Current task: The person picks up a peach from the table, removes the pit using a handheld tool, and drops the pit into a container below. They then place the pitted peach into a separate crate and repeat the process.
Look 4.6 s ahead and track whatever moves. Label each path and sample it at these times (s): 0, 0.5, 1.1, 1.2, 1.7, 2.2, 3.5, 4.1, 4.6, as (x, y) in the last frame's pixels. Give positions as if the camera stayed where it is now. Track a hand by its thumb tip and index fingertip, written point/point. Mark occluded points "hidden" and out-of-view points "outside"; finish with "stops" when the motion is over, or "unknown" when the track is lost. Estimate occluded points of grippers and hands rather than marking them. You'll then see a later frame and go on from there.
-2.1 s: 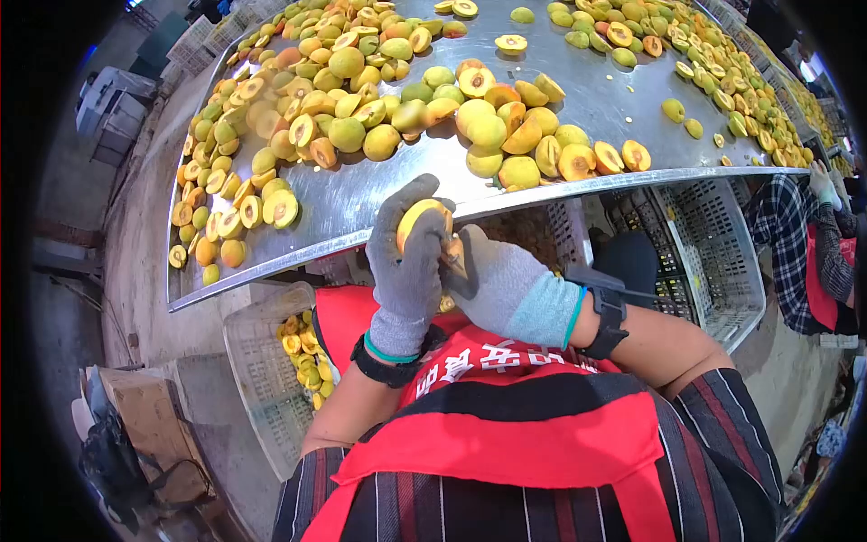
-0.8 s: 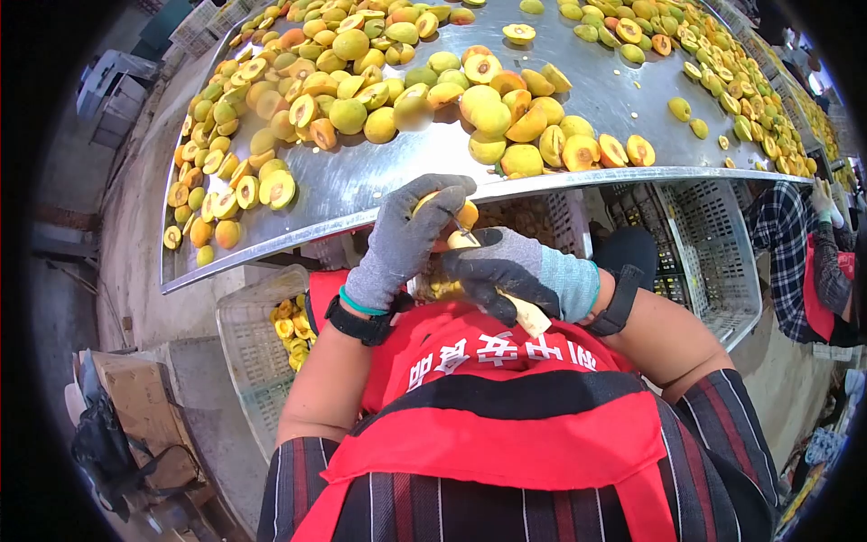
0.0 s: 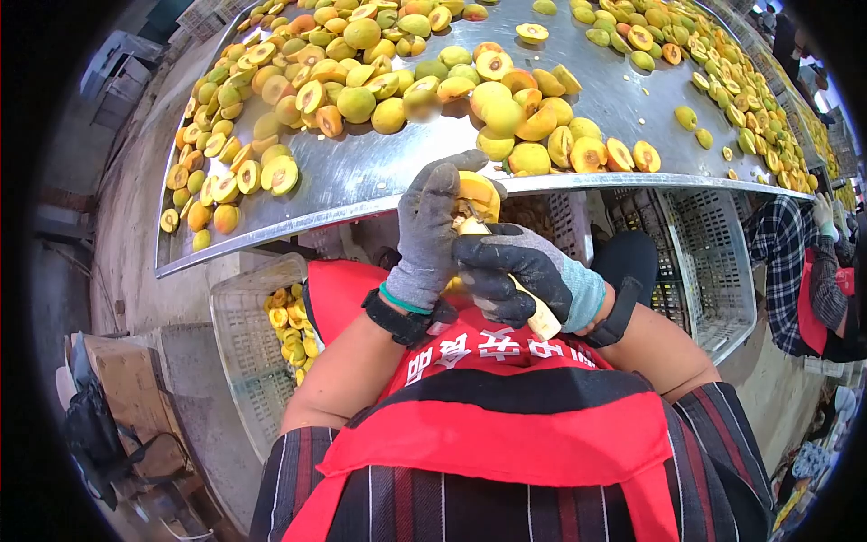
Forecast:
wooden-handled pitting tool: (508, 275) (516, 262) (527, 270) (535, 271) (513, 215) (482, 230) (482, 266) (499, 231) (463, 230)
yellow-orange peach half: (473, 198) (402, 186) hidden hidden hidden hidden hidden hidden hidden
yellow-green peach half: (279, 175) (279, 175) (283, 168) (299, 170) (445, 215) (425, 208) (428, 218) (423, 211) (413, 234)
left hand: (451, 169)/(477, 161) (342, 168)/(407, 152) (300, 178)/(275, 149) (307, 184)/(289, 161) (396, 185)/(443, 172) (392, 219)/(414, 159) (415, 200)/(432, 165) (384, 205)/(424, 179) (396, 225)/(426, 200)
right hand: (469, 249)/(476, 266) (486, 272)/(483, 271) (516, 239)/(501, 259) (523, 240)/(514, 273) (471, 199)/(479, 209) (454, 238)/(470, 227) (441, 249)/(446, 230) (461, 225)/(465, 221) (449, 253)/(456, 222)

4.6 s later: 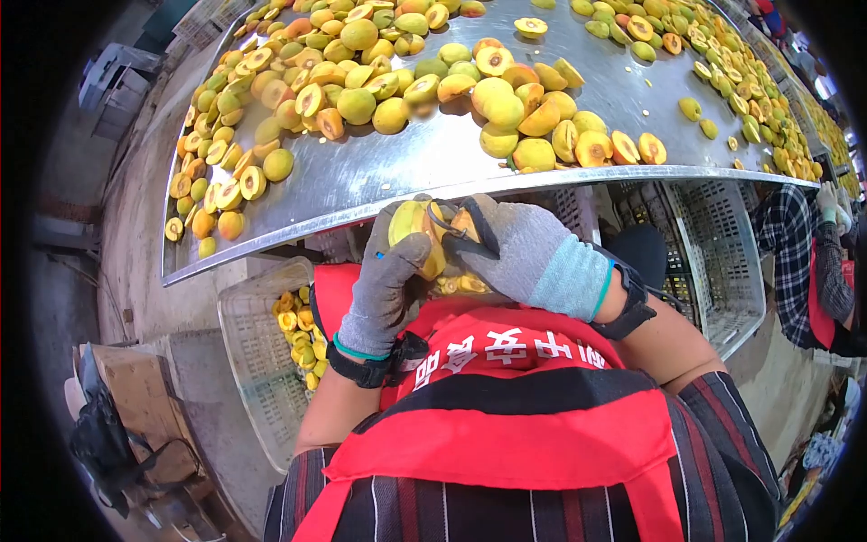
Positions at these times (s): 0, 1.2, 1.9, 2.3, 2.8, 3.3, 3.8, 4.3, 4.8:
wooden-handled pitting tool: (469, 230) (473, 279) (477, 284) (479, 289) (470, 296) (499, 299) (504, 296) stops
yellow-green peach half: (417, 236) (435, 246) (431, 220) (440, 222) (441, 238) (461, 224) (474, 229) (477, 221) (471, 225)
left hand: (399, 228)/(430, 201) (436, 219)/(457, 215) (436, 204)/(440, 186) (449, 212)/(453, 198) (443, 219)/(459, 219) (467, 210)/(468, 203) (465, 215)/(474, 201) (468, 200)/(484, 201) (457, 198)/(480, 194)
right hand: (454, 254)/(461, 222) (445, 288)/(446, 274) (435, 274)/(445, 271) (436, 281)/(449, 282) (429, 287)/(446, 292) (459, 298)/(464, 293) (465, 277)/(479, 290) (454, 282)/(469, 294) (462, 267)/(483, 280)

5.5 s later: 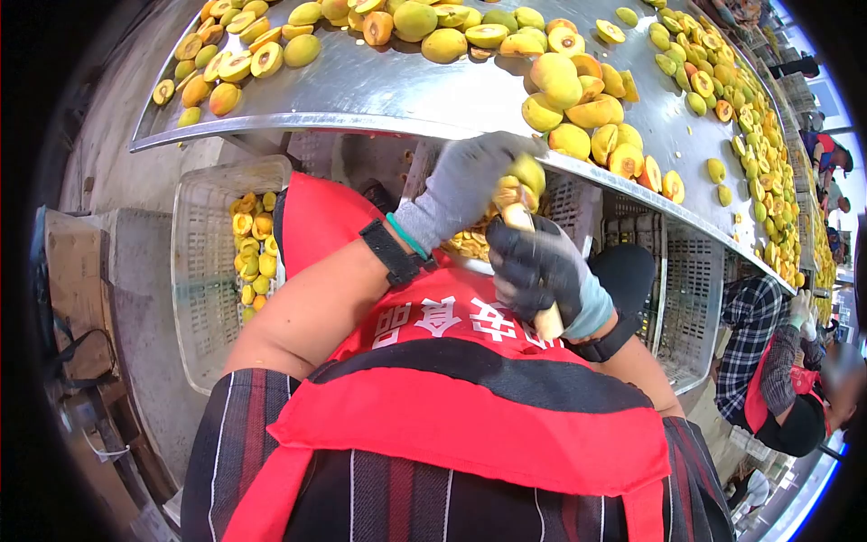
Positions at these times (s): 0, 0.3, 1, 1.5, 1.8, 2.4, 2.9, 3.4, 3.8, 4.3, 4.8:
wooden-handled pitting tool: (532, 267) (554, 255) (532, 246) (532, 241) (548, 243) (546, 249) (549, 249) (554, 248) (546, 223) (587, 278) (557, 210)
yellow-green peach half: (520, 183) (492, 173) (214, 193) hidden hidden hidden hidden hidden hidden hidden hidden
orange peach half: (225, 99) (225, 99) (225, 99) (279, 91) (395, 65) (520, 178) (523, 182) (531, 185) (521, 182) (570, 165) (579, 158)
left hand: (528, 161)/(536, 156) (460, 113)/(507, 138) (207, 102)/(196, 103) (282, 105)/(264, 80) (408, 79)/(396, 62) (491, 155)/(520, 154) (499, 159)/(523, 150) (522, 190)/(536, 156) (499, 138)/(527, 139) (568, 151)/(557, 114) (587, 142)/(584, 123)
right hand: (506, 241)/(495, 242) (536, 216)/(528, 232) (545, 195)/(516, 222) (529, 213)/(510, 215) (561, 199)/(531, 206) (555, 206)/(516, 225) (560, 206)/(532, 224) (551, 214)/(530, 233) (535, 210)/(517, 213) (619, 209)/(561, 245) (558, 203)/(538, 198)

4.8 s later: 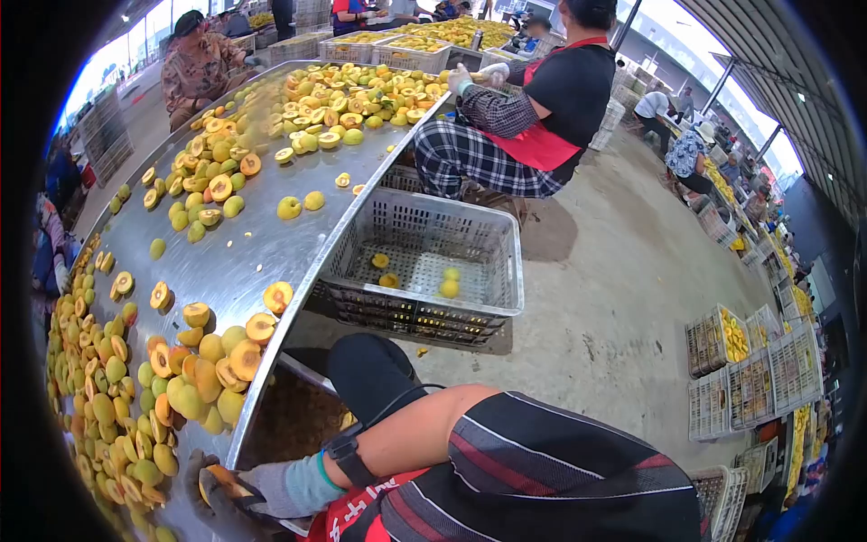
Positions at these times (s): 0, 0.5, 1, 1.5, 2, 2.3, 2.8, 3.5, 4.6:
wooden-handled pitting tool: (251, 496) (291, 511) (271, 508) (270, 518) (269, 515) (263, 506) (263, 509) (276, 501) (306, 477)
orange peach half: (213, 484) (230, 490) (230, 491) (230, 485) (223, 482) (216, 484) (223, 495) (217, 511) hidden
yellow peach half: (165, 459) (165, 459) (165, 459) (165, 459) (165, 459) (165, 459) (165, 459) (165, 459) (189, 473)
left hand: (202, 474)/(196, 452) (226, 497)/(224, 468) (201, 489)/(213, 463) (201, 490)/(209, 461) (191, 493)/(200, 459) (209, 496)/(196, 461) (210, 506)/(203, 465) (188, 518)/(197, 482) (198, 482)/(173, 453)
right hand: (240, 507)/(246, 501) (268, 525)/(278, 535) (233, 494)/(262, 521) (234, 501)/(267, 526) (235, 498)/(269, 525) (231, 479)/(255, 515) (235, 491)/(261, 522) (247, 487)/(281, 515) (283, 476)/(289, 484)

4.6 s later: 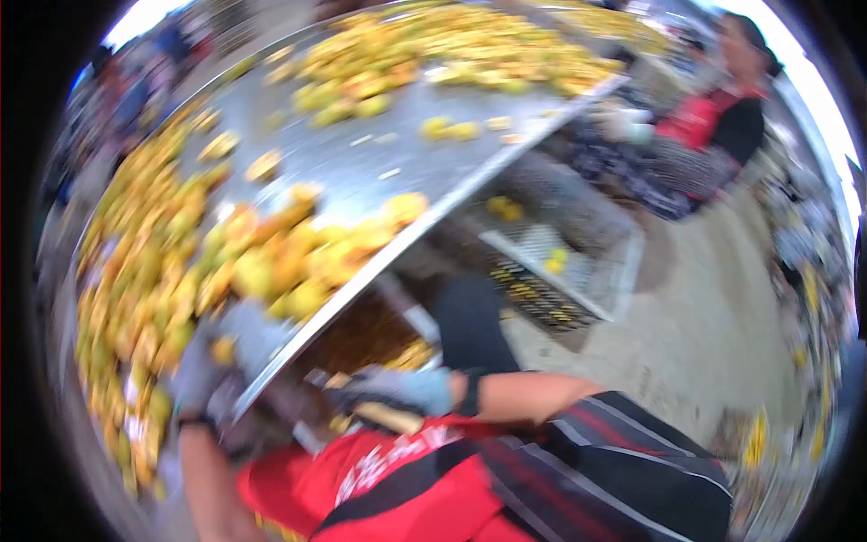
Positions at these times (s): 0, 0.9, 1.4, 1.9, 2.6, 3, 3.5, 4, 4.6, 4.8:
wooden-handled pitting tool: (368, 406) (367, 392) (319, 391) (313, 403) (324, 430) (298, 417) (325, 448) (305, 439) (328, 444) (318, 436)
yellow peach half: (222, 351) (265, 387) (281, 396) (273, 405) (267, 401) (270, 393) (266, 394) (259, 393) (283, 380) (285, 376)
left hand: (230, 364)/(215, 327) (220, 398)/(260, 362) (240, 398)/(270, 361) (242, 413)/(257, 365) (256, 405)/(251, 370) (235, 399)/(252, 362) (244, 387)/(258, 361) (218, 408)/(250, 353) (233, 382)/(273, 352) (235, 390)/(265, 344)
right hand: (344, 398)/(344, 407) (331, 374)/(320, 373) (306, 409)/(322, 401) (296, 419)/(317, 422) (295, 434)/(313, 444) (286, 439)/(297, 430) (277, 430)/(308, 458) (275, 408)/(291, 449) (282, 418)/(306, 447) (289, 408)/(307, 441)

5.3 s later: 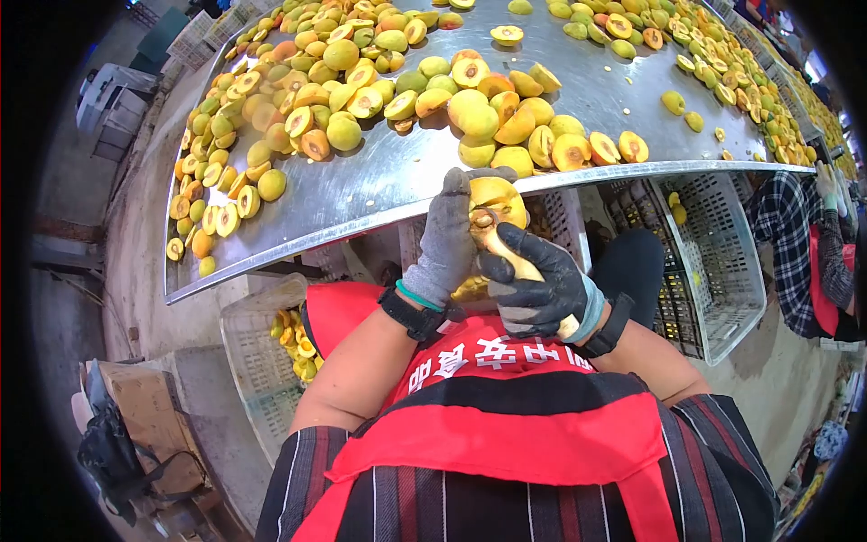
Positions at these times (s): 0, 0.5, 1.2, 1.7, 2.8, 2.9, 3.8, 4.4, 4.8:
wooden-handled pitting tool: (523, 271) (521, 291) (528, 273) (536, 269) (494, 251) (502, 279) (503, 290) (504, 295) (521, 304)
yellow peach half: (496, 209) (392, 215) hidden hidden hidden hidden hidden hidden hidden
greenish peach half: (344, 131) (344, 131) (350, 117) (366, 170) (437, 227) (441, 227) (460, 240) (460, 221) (474, 231)
left hand: (447, 174)/(501, 184) (333, 194)/(399, 185) (369, 136)/(347, 117) (371, 194)/(355, 158) (432, 221)/(452, 189) (429, 221)/(453, 185) (473, 218)/(487, 220) (467, 199)/(480, 191) (469, 202)/(497, 212)
right hand: (512, 229)/(509, 267) (498, 265)/(493, 300) (519, 227)/(509, 283) (535, 220)/(507, 268) (470, 253)/(478, 267) (471, 253)/(475, 275) (464, 282)/(473, 298) (460, 275)/(469, 297) (477, 266)/(478, 303)

